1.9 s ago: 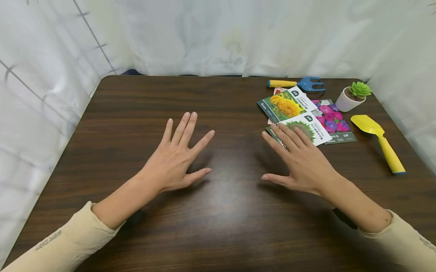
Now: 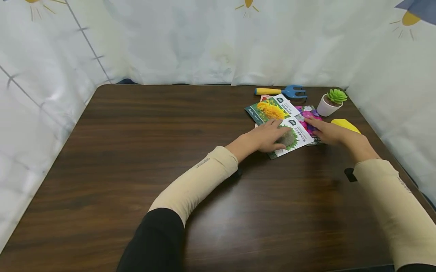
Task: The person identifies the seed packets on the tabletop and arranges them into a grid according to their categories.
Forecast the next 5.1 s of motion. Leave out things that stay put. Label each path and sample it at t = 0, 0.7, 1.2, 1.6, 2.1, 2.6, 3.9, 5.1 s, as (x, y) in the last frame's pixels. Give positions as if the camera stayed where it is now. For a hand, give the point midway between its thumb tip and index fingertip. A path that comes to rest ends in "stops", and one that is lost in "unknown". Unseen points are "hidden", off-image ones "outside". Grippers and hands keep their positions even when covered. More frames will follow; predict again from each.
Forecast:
white seed packet with green sunflower head: (287, 137) (285, 137) (286, 139) (286, 144) (280, 153) (268, 162) (209, 165) (192, 174)
left hand: (285, 138) (287, 139) (286, 145) (285, 152) (280, 160) (269, 168) (211, 168) (192, 175)

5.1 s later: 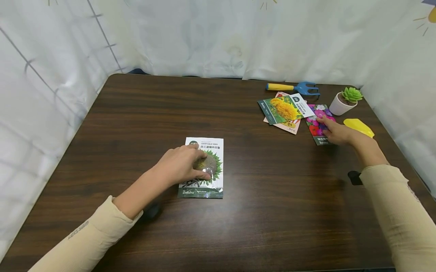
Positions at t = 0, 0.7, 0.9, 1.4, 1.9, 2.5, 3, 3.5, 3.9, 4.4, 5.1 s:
white seed packet with green sunflower head: (202, 167) (198, 170) (197, 171) (197, 171) (198, 171) (213, 186) stops
pink and purple petunia seed packet: (322, 124) (322, 124) (322, 124) (321, 124) (322, 125) (330, 135) (332, 152) (327, 161) (318, 167) (305, 171) (295, 173)
left hand: (201, 169) (195, 175) (194, 175) (194, 175) (195, 175) (210, 191) stops
right hand: (316, 125) (316, 125) (316, 125) (316, 125) (317, 127) (322, 135) (323, 154) (316, 165) (307, 172) (293, 175) (283, 178)

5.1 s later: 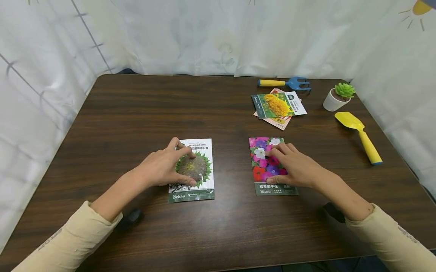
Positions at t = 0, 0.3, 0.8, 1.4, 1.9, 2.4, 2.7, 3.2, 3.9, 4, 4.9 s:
yellow sunflower seed packet: (279, 104) (279, 104) (279, 104) (279, 104) (279, 104) (277, 105) (276, 106) (272, 107) (250, 109) (245, 110) (213, 113)
pink seed packet with red stripes: (275, 109) (275, 109) (275, 109) (275, 109) (275, 109) (275, 109) (275, 109) (275, 110) (263, 109) (260, 109) (257, 109)
right hand: (261, 170) (260, 169) (260, 169) (263, 153) (277, 113) (274, 102) (274, 106) (269, 105) (245, 108) (241, 108) (206, 113)

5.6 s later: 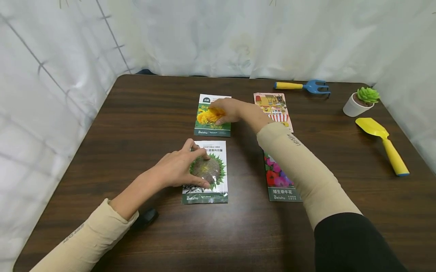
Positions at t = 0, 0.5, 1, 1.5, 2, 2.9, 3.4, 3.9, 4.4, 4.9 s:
right hand: (204, 114) (199, 115) (198, 115) (207, 109) (247, 106) (267, 113) stops

